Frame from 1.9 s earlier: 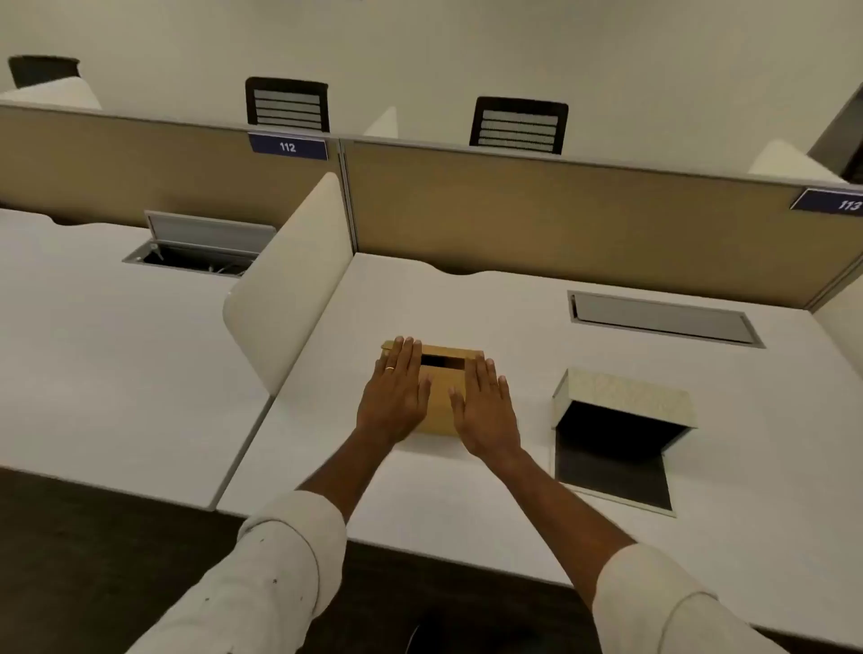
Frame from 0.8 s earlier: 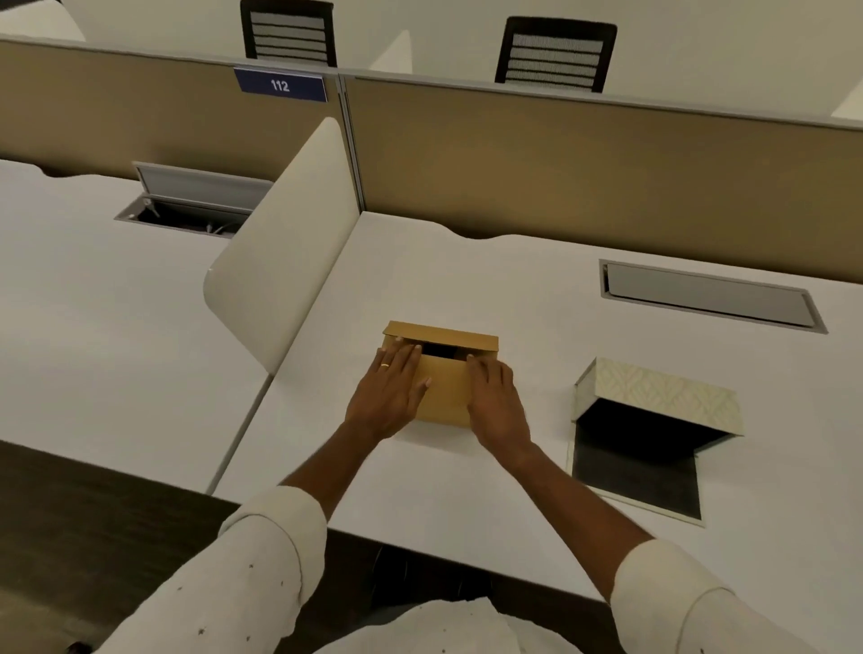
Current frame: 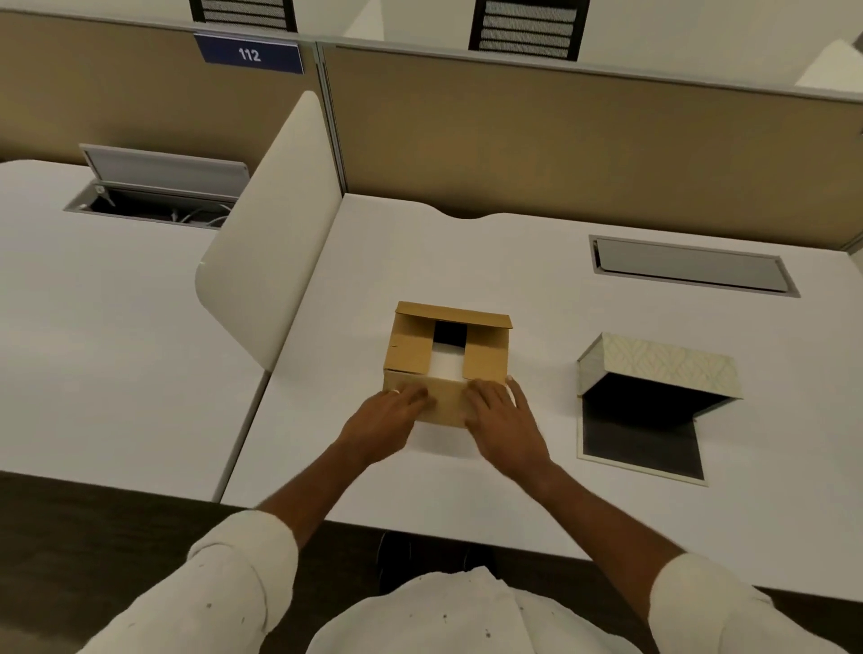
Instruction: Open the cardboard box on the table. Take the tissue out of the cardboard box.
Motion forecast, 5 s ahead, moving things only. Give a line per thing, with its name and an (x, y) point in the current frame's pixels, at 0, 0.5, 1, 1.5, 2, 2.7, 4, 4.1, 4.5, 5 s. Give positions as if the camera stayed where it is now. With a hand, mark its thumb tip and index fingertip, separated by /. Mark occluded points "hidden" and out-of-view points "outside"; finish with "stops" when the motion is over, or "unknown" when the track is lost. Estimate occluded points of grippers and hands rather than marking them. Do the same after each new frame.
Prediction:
stack of white tissues: (446, 363) (446, 363) (446, 363) (446, 363) (446, 363) (446, 363) (451, 379) (450, 381) (450, 376) (429, 358)
left hand: (408, 420)/(425, 400) (415, 389)/(437, 355) (405, 376)/(429, 288) (407, 384)/(429, 282) (405, 379)/(432, 293) (411, 362)/(428, 293) (451, 388)/(434, 366) (448, 389)/(434, 373) (443, 392)/(434, 360) (424, 364)/(437, 332)
right hand: (467, 416)/(468, 392) (453, 365)/(460, 356) (506, 370)/(507, 349) (502, 391)/(483, 296) (502, 385)/(479, 300) (480, 349)/(478, 298) (463, 392)/(463, 376) (462, 395)/(462, 379) (459, 395)/(455, 363) (438, 387)/(441, 329)

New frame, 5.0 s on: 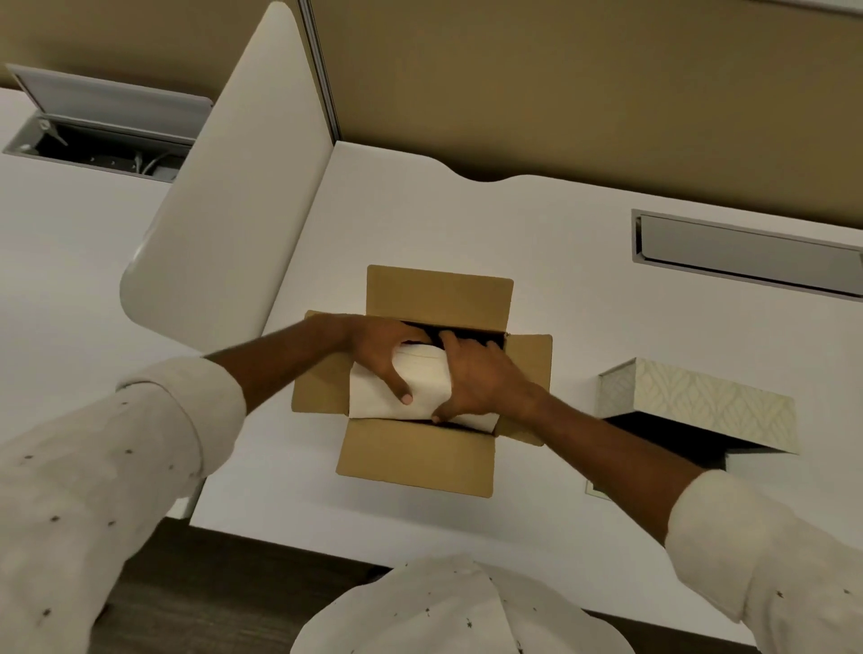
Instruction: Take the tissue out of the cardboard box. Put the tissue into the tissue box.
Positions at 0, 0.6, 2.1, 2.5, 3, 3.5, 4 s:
stack of white tissues: (422, 386) (415, 377) (567, 440) (687, 536) (667, 557) (703, 497) (697, 475)
left hand: (415, 398)/(435, 346) (399, 357)/(405, 327) (527, 440)/(479, 373) (660, 519)/(605, 460) (630, 564)/(601, 454) (680, 478)/(635, 445) (674, 460)/(600, 429)
right hand: (432, 420)/(441, 342) (438, 398)/(450, 345) (639, 422)/(610, 406) (746, 555)/(715, 489) (701, 593)/(733, 520) (744, 497)/(730, 477) (731, 473)/(732, 454)

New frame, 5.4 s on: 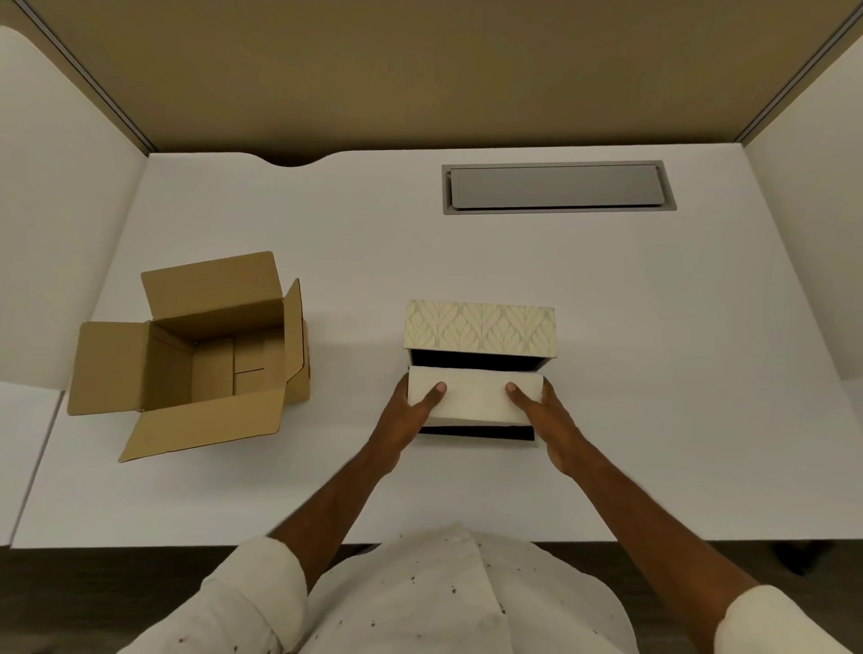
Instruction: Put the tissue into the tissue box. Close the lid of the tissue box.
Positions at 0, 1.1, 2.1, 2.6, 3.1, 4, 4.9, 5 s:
stack of white tissues: (475, 396) (476, 397) (473, 399) (475, 396) (475, 399) (475, 399) (462, 418) (461, 420)
cream patterned tissue box: (480, 342) (480, 342) (480, 342) (480, 342) (480, 342) (476, 340) (477, 373) (475, 375)
left hand: (444, 383)/(429, 369) (430, 384)/(424, 381) (424, 386)/(416, 377) (422, 380)/(413, 374) (454, 445)/(446, 399) (486, 446)/(480, 395) (453, 466)/(461, 427) (452, 468)/(461, 430)
right hand: (510, 383)/(530, 375) (520, 383)/(532, 377) (518, 387)/(527, 380) (521, 386)/(530, 381) (507, 428)/(531, 392) (470, 335)/(482, 300) (475, 390)/(483, 352) (478, 397)/(482, 357)

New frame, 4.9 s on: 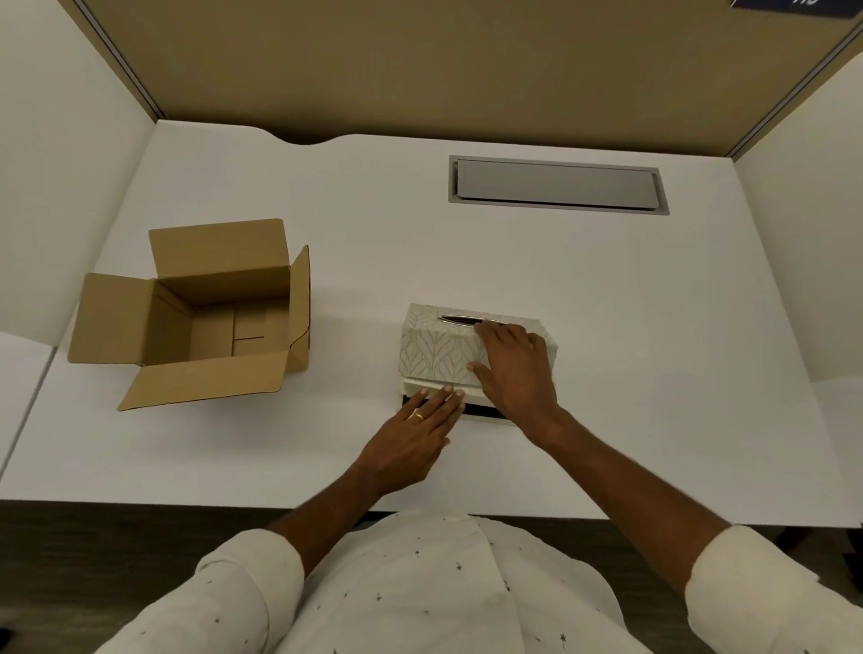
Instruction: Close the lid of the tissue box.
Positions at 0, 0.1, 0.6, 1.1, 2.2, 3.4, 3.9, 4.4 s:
cream patterned tissue box: (475, 351) (473, 353) (472, 354) (473, 353) (470, 368) (472, 373) stops
left hand: (447, 439)/(457, 401) (445, 440)/(456, 404) (444, 446)/(456, 409) (448, 458)/(456, 413) (427, 466)/(446, 441) (437, 424)/(438, 377) (446, 428)/(440, 382) (445, 385)/(434, 332)
right hand: (474, 365)/(482, 329) (476, 371)/(481, 334) (488, 390)/(481, 336) (491, 415)/(485, 342) (521, 415)/(478, 367) (487, 423)/(489, 377) (492, 434)/(520, 390) (504, 377)/(534, 339)

